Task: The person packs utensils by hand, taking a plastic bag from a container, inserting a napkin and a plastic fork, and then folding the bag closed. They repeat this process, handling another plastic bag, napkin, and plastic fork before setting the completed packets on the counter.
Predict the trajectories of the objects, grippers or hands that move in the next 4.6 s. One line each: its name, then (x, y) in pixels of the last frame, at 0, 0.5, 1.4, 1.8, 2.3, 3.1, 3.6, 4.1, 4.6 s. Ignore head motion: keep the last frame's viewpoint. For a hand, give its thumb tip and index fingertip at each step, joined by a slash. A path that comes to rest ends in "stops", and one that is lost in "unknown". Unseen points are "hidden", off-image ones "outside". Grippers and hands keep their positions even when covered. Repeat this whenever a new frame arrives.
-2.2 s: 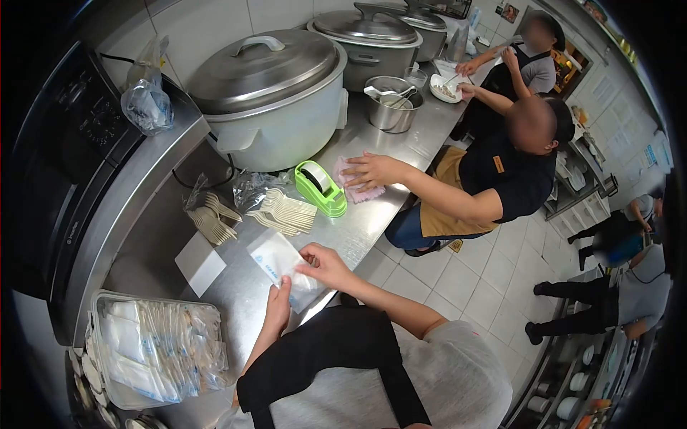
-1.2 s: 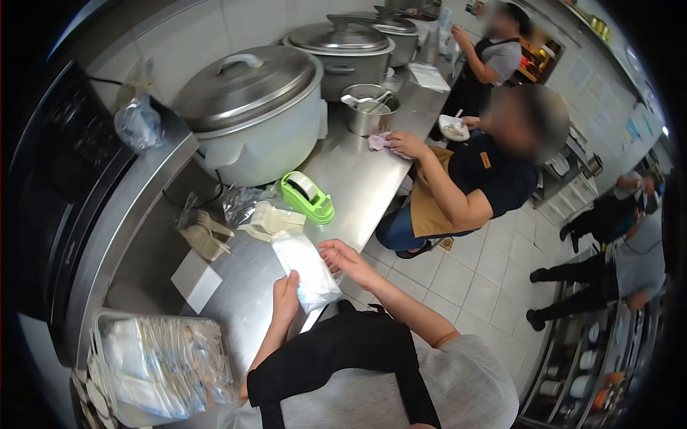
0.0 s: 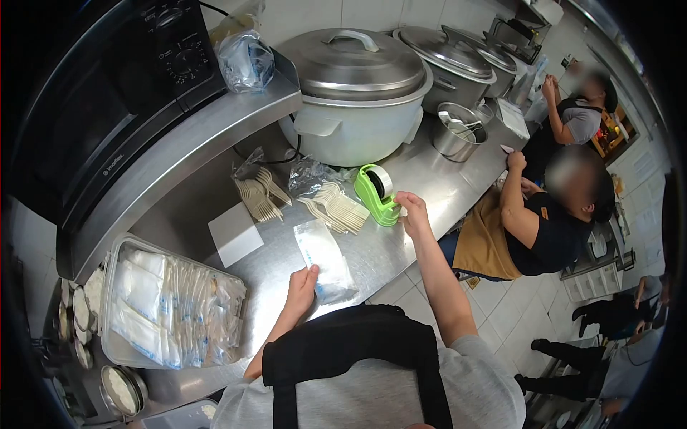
wrapped napkin and cutlery packet: (325, 261) (332, 253) (351, 264) (335, 251) (281, 274) (139, 310) (151, 293) hidden hidden
left hand: (314, 263)/(321, 274) (324, 254)/(326, 268) (341, 259)/(344, 271) (326, 253)/(332, 266) (249, 292)/(228, 269) (148, 376)/(132, 359) (141, 296)/(128, 290) (155, 327)/(135, 307) (271, 250)/(257, 235)
right hand: (395, 195)/(393, 197) (397, 210)/(399, 214) (354, 256)/(360, 212) (367, 243)/(357, 236) (311, 271)/(302, 259) (119, 307)/(123, 294) (137, 291)/(132, 280) (330, 206)/(322, 189) (410, 200)/(407, 195)

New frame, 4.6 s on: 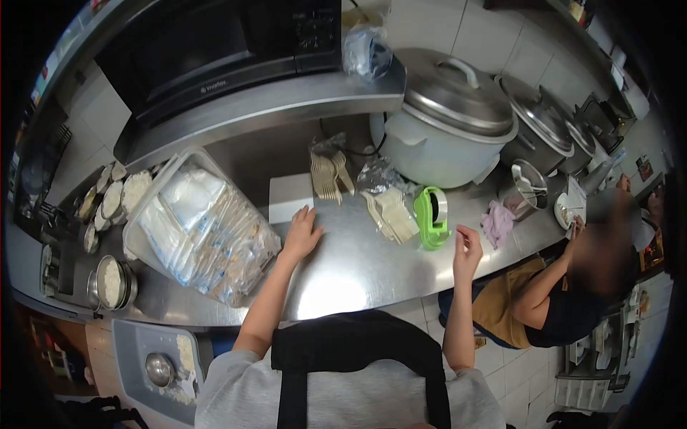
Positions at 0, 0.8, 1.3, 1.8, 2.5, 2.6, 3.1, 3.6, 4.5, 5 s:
bundle of plastic bags: (367, 51) (373, 50) (372, 63) (372, 63) (362, 65) (372, 66) (374, 63) (387, 54) (385, 59) (404, 77)
left hand: (320, 225)/(313, 206) (330, 243)/(329, 220) (336, 175)/(337, 137) (320, 170)/(320, 141) (357, 79)/(368, 40) (365, 82)/(384, 36) (381, 65)/(380, 49) (385, 66)/(383, 54) (389, 65)/(390, 50) (394, 69)/(388, 65)
right hand: (460, 231)/(459, 226) (365, 55)/(363, 53) (478, 144)/(480, 138) (496, 215)/(499, 213) (367, 72)/(364, 64) (375, 75)/(373, 67) (385, 54)/(387, 53) (404, 71)/(408, 58) (416, 78)/(421, 77) (484, 116)/(476, 116)

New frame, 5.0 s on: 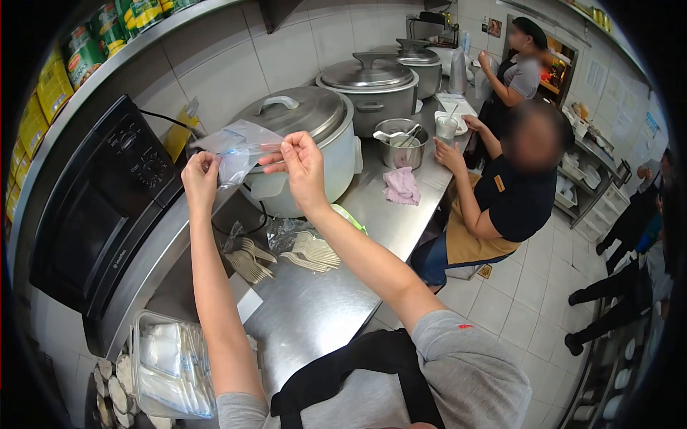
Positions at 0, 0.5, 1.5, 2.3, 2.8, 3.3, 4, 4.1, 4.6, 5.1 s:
bundle of plastic bags: (222, 159) (243, 162) (208, 161) stops
clear plastic bag: (253, 142) (367, 148) (300, 263) (231, 274) (244, 271) (234, 267) (202, 256) (195, 259) (254, 294) (257, 291)
left hand: (217, 155)/(212, 156) (202, 156)/(201, 153) (328, 231)/(315, 209) (235, 267)/(225, 264) (271, 273)/(262, 263) (256, 255)/(258, 246) (229, 276)/(227, 243) (239, 296)/(237, 263) (320, 332)/(319, 308) (294, 340)/(296, 327)
right hand: (285, 138)/(281, 143) (407, 167)/(401, 167) (332, 222)/(332, 225) (294, 259)/(295, 258) (304, 257)/(311, 253) (290, 238)/(281, 233) (273, 230)/(266, 223) (278, 246)/(273, 236) (280, 276)/(279, 268) (249, 306)/(249, 304)

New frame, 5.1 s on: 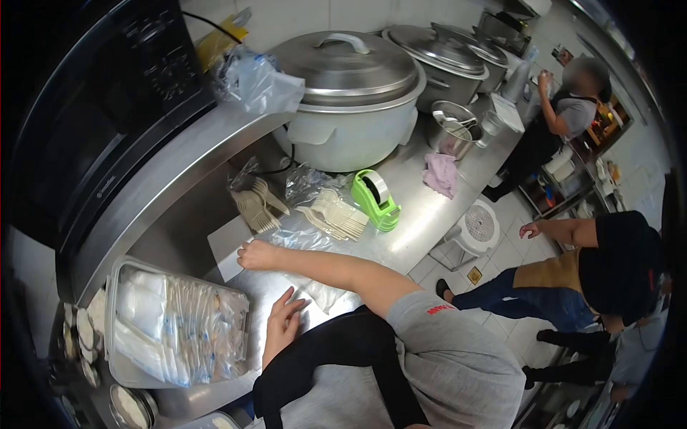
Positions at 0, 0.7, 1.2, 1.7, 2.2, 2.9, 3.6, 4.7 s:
clear plastic bag: (308, 263) (308, 263) (308, 263) (308, 263) (308, 263) (308, 263) (323, 277) (306, 285)
white paper napkin: (230, 247) (341, 260) (308, 269) (311, 264) (313, 262) (348, 269) (401, 274) (305, 277)
left hand: (296, 314)/(302, 299) (311, 253)/(319, 242) (298, 249)/(315, 236) unknown
right hand: (247, 259)/(248, 256) (372, 229)/(357, 224) (335, 276)/(316, 256) (335, 267)/(317, 247) (329, 277)/(319, 248) (372, 244)/(358, 231) (410, 279)/(409, 268) (321, 274)/(308, 268)

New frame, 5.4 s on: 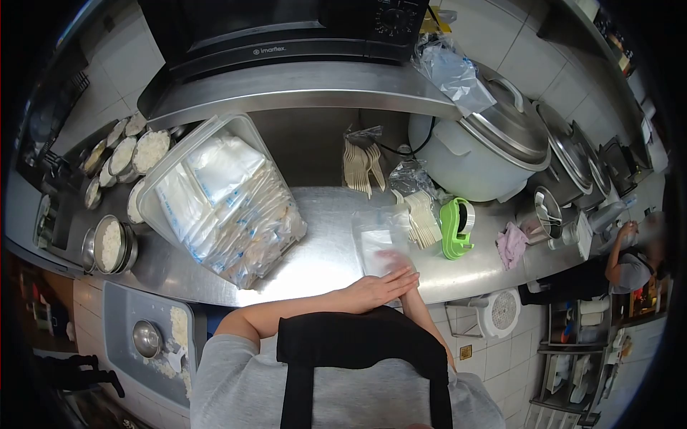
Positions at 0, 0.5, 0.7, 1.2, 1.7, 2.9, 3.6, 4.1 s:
clear plastic bag: (382, 247) (368, 246) (364, 241) (352, 236) (359, 239) (359, 237) (359, 237) (370, 247)
white paper napkin: (378, 251) (351, 240) (345, 232) (329, 223) (334, 224) (338, 231) stops
cream plastic spoon: hidden hidden hidden hidden hidden (369, 257) (392, 248) (393, 289)
cream plastic fork: hidden hidden hidden hidden hidden (420, 230) (393, 251) (392, 287)
left hand: (385, 291)/(415, 277) (389, 293)/(416, 283) (386, 290)/(411, 277) (337, 227)/(338, 202) (364, 244)/(356, 212) (369, 234)/(376, 230) (402, 220)/(406, 221) (376, 269)/(381, 261)
right hand: (389, 256)/(380, 248) (357, 243)/(352, 228) (348, 232)/(343, 220) (349, 232)/(353, 212) (393, 217)/(393, 219) (420, 252)/(423, 256) (395, 280)/(395, 267) (405, 308)/(398, 310)

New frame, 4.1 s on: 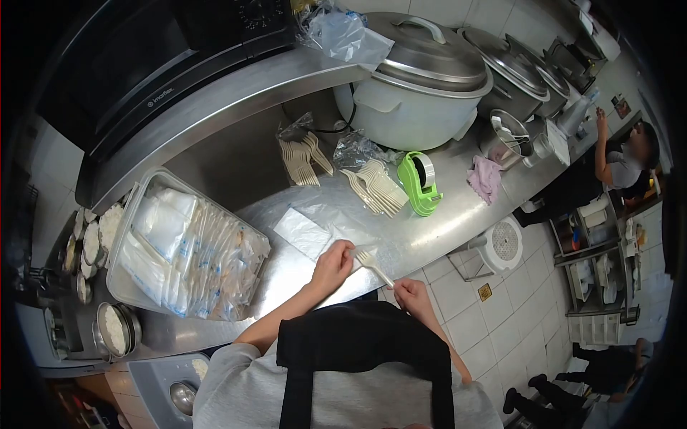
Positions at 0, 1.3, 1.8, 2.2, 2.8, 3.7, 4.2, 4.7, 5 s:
clear plastic bag: (333, 238) (368, 203) (373, 204) (363, 166) (358, 202) (365, 244) (369, 240) (370, 238) (360, 262)
white paper napkin: (304, 234) hidden (348, 218) (344, 191) (334, 214) (353, 249) (355, 242) (352, 239) (345, 267)
cream plastic spoon: (375, 269) hidden (351, 231) (354, 211) (341, 229) hidden hidden hidden (349, 274)
cream plastic fork: (374, 267) hidden (351, 231) (354, 210) (341, 229) hidden hidden hidden (349, 274)
left hand: (349, 257)/(351, 247) (359, 182)/(354, 180) (314, 201)/(322, 192) (321, 185)/(328, 180) (314, 202)/(320, 199) (325, 244)/(324, 246) (356, 262)/(365, 240) (357, 243)/(366, 229) (342, 262)/(341, 266)
right hand: (394, 283)/(388, 287) (396, 173)/(396, 164) (438, 160)/(441, 158) (476, 133)/(472, 128) (439, 175)/(430, 168) (411, 226)/(413, 231) (412, 221)/(416, 226) (382, 239)/(384, 227) (396, 238)/(402, 237)

